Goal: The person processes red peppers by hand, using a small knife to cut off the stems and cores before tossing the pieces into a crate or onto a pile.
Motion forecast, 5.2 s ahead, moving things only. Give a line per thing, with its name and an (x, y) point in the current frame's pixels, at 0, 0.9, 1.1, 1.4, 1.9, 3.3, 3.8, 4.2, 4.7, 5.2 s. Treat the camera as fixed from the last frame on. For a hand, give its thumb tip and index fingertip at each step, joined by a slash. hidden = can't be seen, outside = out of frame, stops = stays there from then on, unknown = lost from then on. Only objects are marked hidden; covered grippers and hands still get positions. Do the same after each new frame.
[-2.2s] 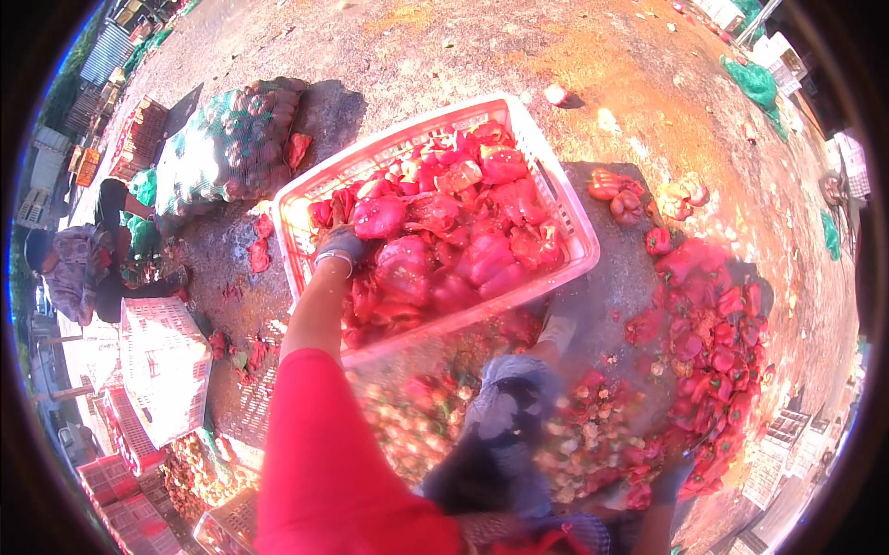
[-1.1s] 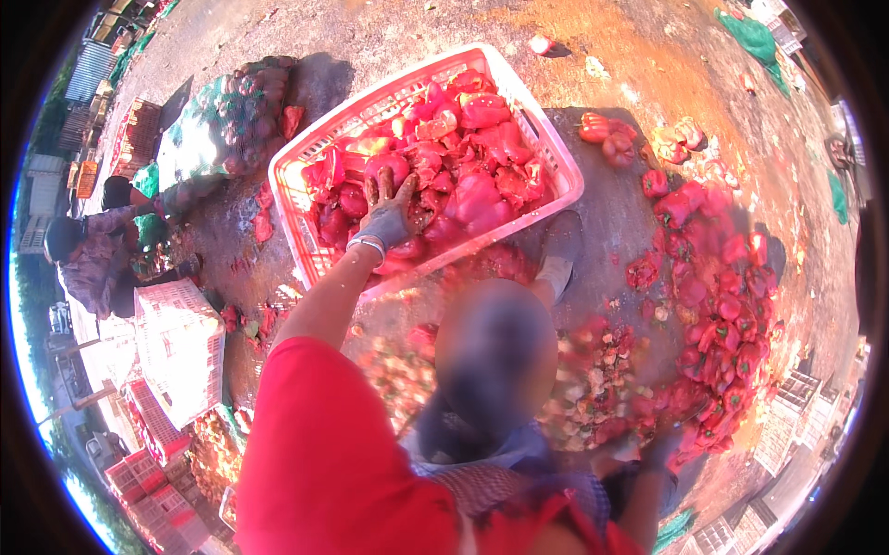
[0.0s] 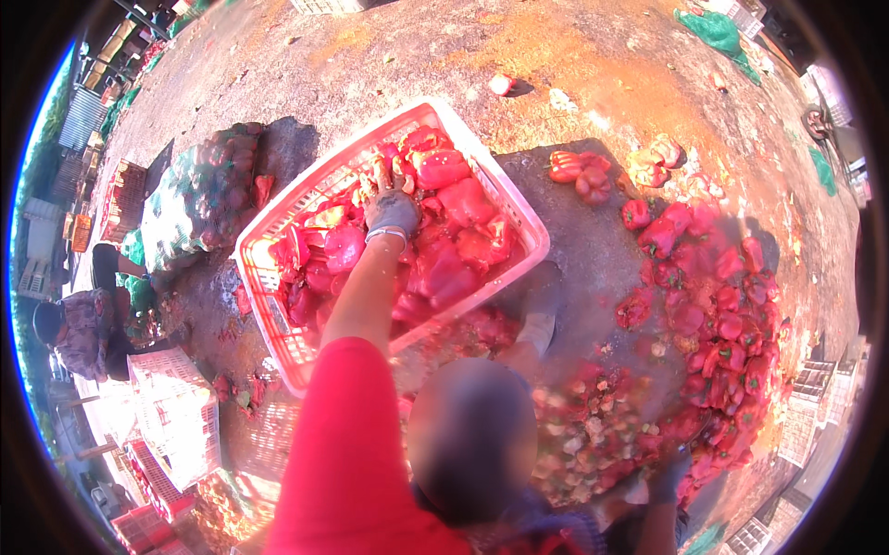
small curved knife: hidden (720, 422) (738, 437) (750, 473) (741, 512) (703, 431) (697, 429) (680, 441) (735, 445) (742, 444)
red bell pepper: hidden (754, 372) (754, 372) (754, 372) (755, 368) (732, 425) (724, 420) (732, 417) (728, 442) (721, 447)
left hand: (421, 193)/(410, 174) (406, 236)/(408, 206) (487, 191)/(476, 168) (696, 299)/(700, 280) (751, 379)/(761, 356) (711, 446)/(720, 435) (706, 427)/(711, 429) (722, 417)/(726, 408) (717, 453)/(716, 442) (711, 455)/(715, 442)
right hand: (671, 440)/(673, 439) (701, 429)/(704, 426) (721, 444)/(725, 438) (736, 473)/(740, 465) (728, 509)/(727, 501) (681, 458)/(688, 446) (678, 455)/(684, 444) (656, 472)/(665, 461) (708, 459)/(736, 446) (713, 460)/(723, 445)

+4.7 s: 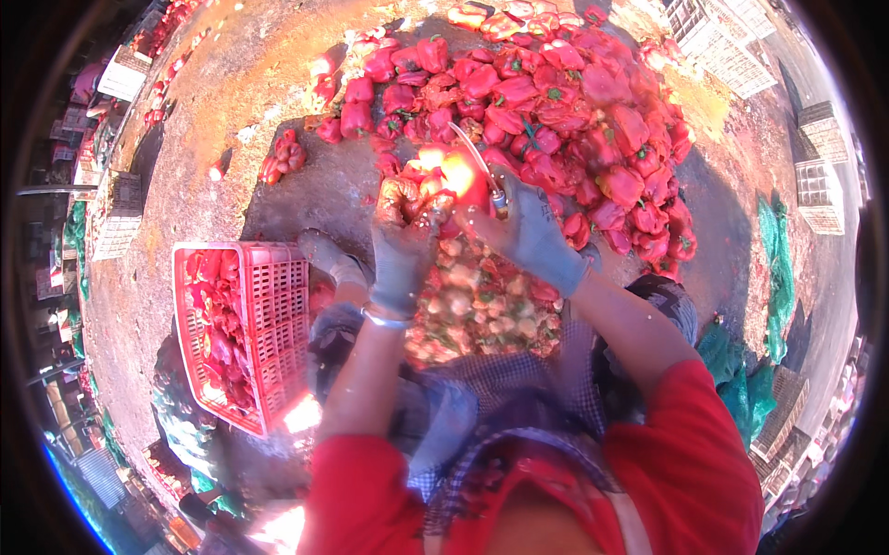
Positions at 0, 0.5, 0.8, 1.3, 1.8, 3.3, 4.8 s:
small curved knife: (482, 166) (508, 150) (525, 144) (522, 135) (516, 146) (378, 218) (470, 169)
red bell pepper: (447, 180) (452, 192) (465, 193) (453, 192) (461, 196) (381, 240) (422, 202)
left hand: (445, 203)/(419, 202) (429, 216)/(414, 205) (427, 219)/(410, 210) (414, 214)/(401, 183) (442, 209)/(411, 179) (401, 237)/(383, 201) (432, 222)/(407, 186)
right hand: (466, 212)/(485, 166) (481, 205)/(487, 178) (498, 195)/(498, 171) (497, 191)/(496, 174) (496, 202)/(491, 175) (410, 262)/(393, 210) (466, 229)/(460, 192)

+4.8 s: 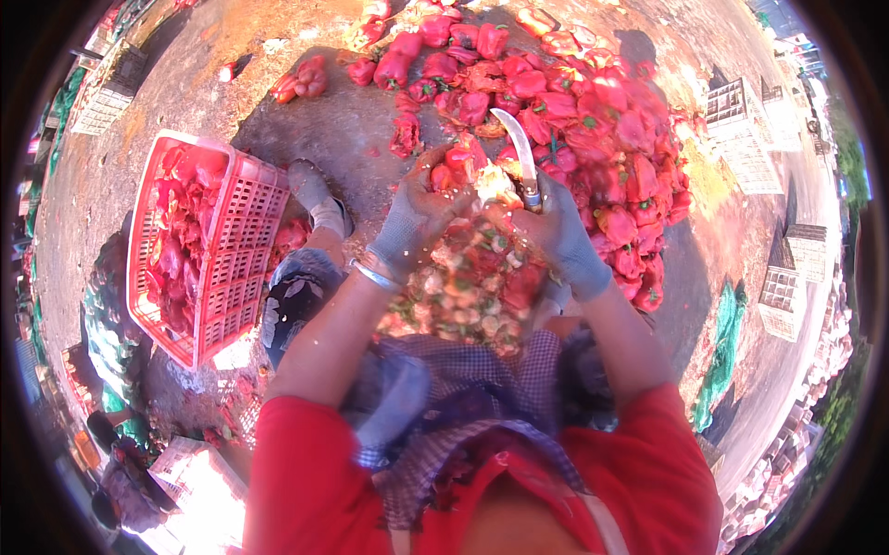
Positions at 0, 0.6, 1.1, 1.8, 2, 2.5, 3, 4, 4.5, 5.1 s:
small curved knife: (524, 157) (540, 147) (585, 132) (608, 116) (599, 116) (537, 135) (561, 130) (557, 153) (630, 197) (673, 238)
red bell pepper: (465, 169) (464, 164) (453, 173) (214, 163) hidden hidden hidden hidden hidden hidden
pale pepper core with stem: (496, 185) (501, 179) (530, 155) (557, 144) (551, 146) (505, 161) (509, 174) (513, 172) hidden hidden
left hand: (471, 192)/(453, 149) (473, 198)/(448, 142) (452, 201)/(441, 157) (186, 180)/(206, 156) (249, 139)/(267, 129) (482, 176)/(482, 166) (473, 174)/(473, 164) (472, 191)/(468, 185) (257, 148)/(258, 144) (485, 193)/(483, 179)
right hand: (500, 211)/(503, 174) (502, 197)/(510, 170) (544, 160)/(526, 153) (561, 159)/(553, 132) (573, 139)/(549, 129) (518, 178)/(512, 145) (525, 166)/(517, 147) (526, 167)/(513, 172) (589, 210)/(582, 203) (636, 256)/(623, 263)

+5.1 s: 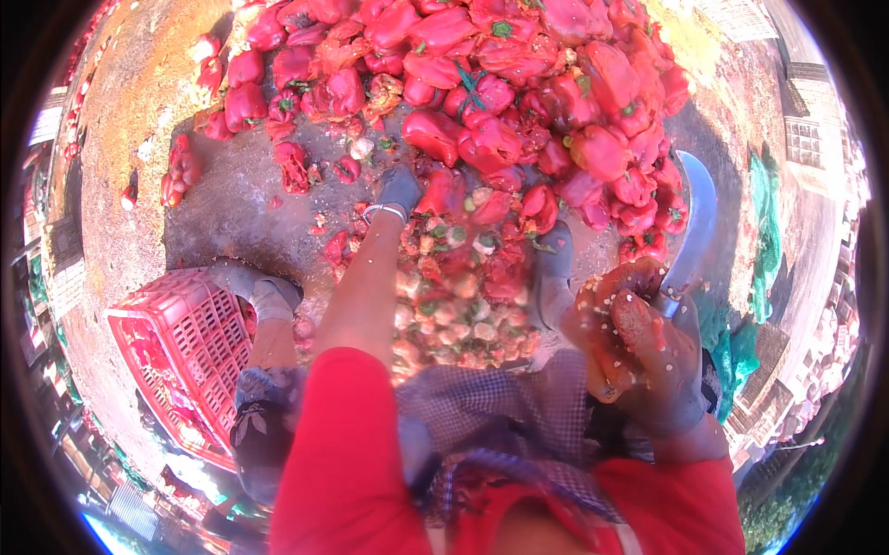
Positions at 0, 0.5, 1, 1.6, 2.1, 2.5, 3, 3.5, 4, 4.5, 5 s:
small curved knife: (692, 236) (684, 221) (417, 282) (375, 248) (453, 160) (404, 245) (404, 197) (404, 188) (425, 173) (649, 183) (724, 235)
red bell pepper: (438, 191) (430, 227) (374, 372) (336, 385) (268, 405) (202, 349) (138, 360) (116, 420) hidden hidden hidden
left hand: (413, 175)/(404, 157) (413, 220)/(404, 191) (321, 330)/(328, 330) (311, 361)/(297, 360) (249, 356)/(219, 321) (181, 355)/(130, 296) (167, 324)/(128, 299) (124, 396)/(119, 407) (181, 456)/(175, 453) (265, 213)/(257, 197) (437, 126)/(396, 124)
right hand: (619, 306)/(598, 310) (620, 282)/(604, 257) (434, 352)/(422, 259) (399, 319)/(385, 262) (408, 281)/(393, 225) (379, 327)/(346, 239) (372, 286)/(384, 246) (399, 266)/(394, 247) (433, 261)/(421, 214) (571, 253)/(567, 237) (637, 303)/(627, 294)

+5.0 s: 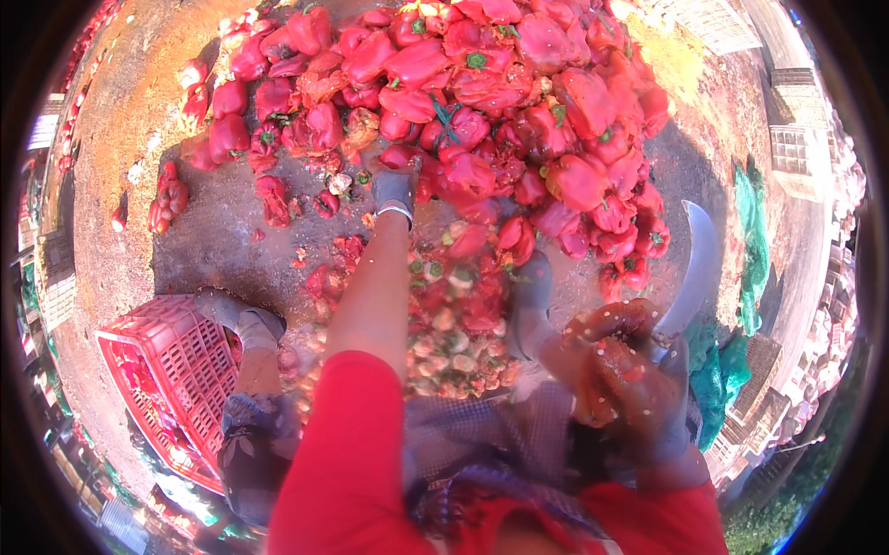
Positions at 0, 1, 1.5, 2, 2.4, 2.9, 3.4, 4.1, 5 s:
small curved knife: (693, 277) (349, 351) (395, 342) (334, 368) (351, 350) (338, 378) (435, 288) (518, 168) (211, 373)
red bell pepper: (407, 161) (298, 364) (251, 376) (344, 414) (343, 429) (343, 411) (319, 431) (155, 365) (233, 419)
left hand: (418, 160)/(378, 158) (330, 358)/(258, 324) (277, 365)/(213, 347) (366, 402)/(322, 355) (344, 425)/(317, 395) (327, 388)/(309, 361) (275, 427)/(243, 395) (153, 355)/(148, 344) (202, 373)/(200, 343)
right hand: (600, 348)/(592, 338) (387, 385)/(383, 365) (416, 372)/(416, 336) (385, 406)/(339, 348) (396, 418)/(351, 344) (391, 413)/(345, 353) (401, 366)/(385, 304) (409, 206)/(418, 193) (260, 446)/(244, 396)

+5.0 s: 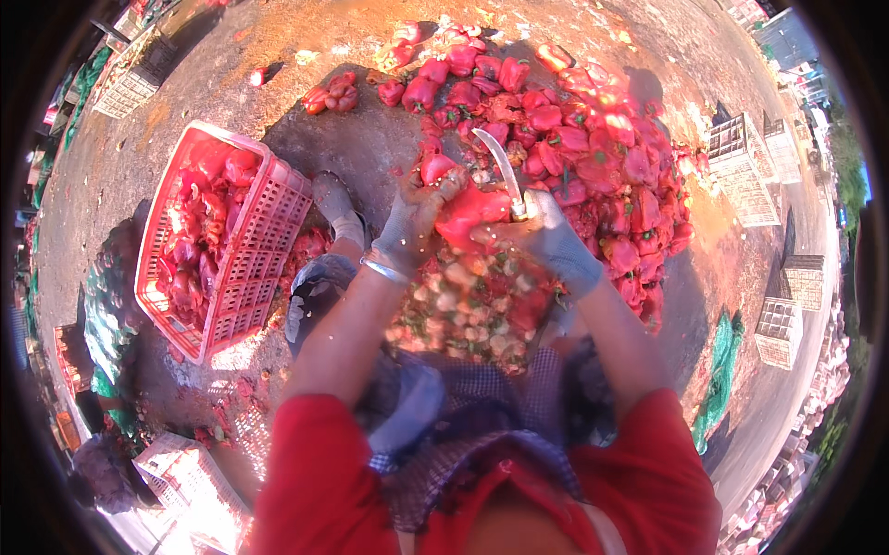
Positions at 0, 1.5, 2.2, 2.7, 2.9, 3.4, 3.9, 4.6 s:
small curved knife: (506, 171) (583, 189) (571, 162) (561, 182) (579, 177) (578, 175) (524, 201) (569, 181)
red bell pepper: (465, 208) (443, 179) hidden hidden hidden hidden hidden hidden
pepper core with red flesh and stem: hidden (532, 238) (522, 199) (530, 213) (539, 207) (534, 202) (518, 227) (539, 208)
left hand: (456, 175)/(459, 164) (428, 146)/(434, 143) (357, 157)/(367, 149) (507, 218)/(508, 209) (503, 206)/(509, 201) (514, 215)/(515, 208) (512, 228)/(508, 219) (511, 212)/(509, 205)
right hand: (476, 233)/(476, 205) (542, 247)/(546, 212) (537, 200)/(528, 187) (517, 234)/(522, 205) (531, 227)/(533, 203) (537, 207)/(538, 193) (523, 248)/(532, 202) (533, 228)/(531, 207)

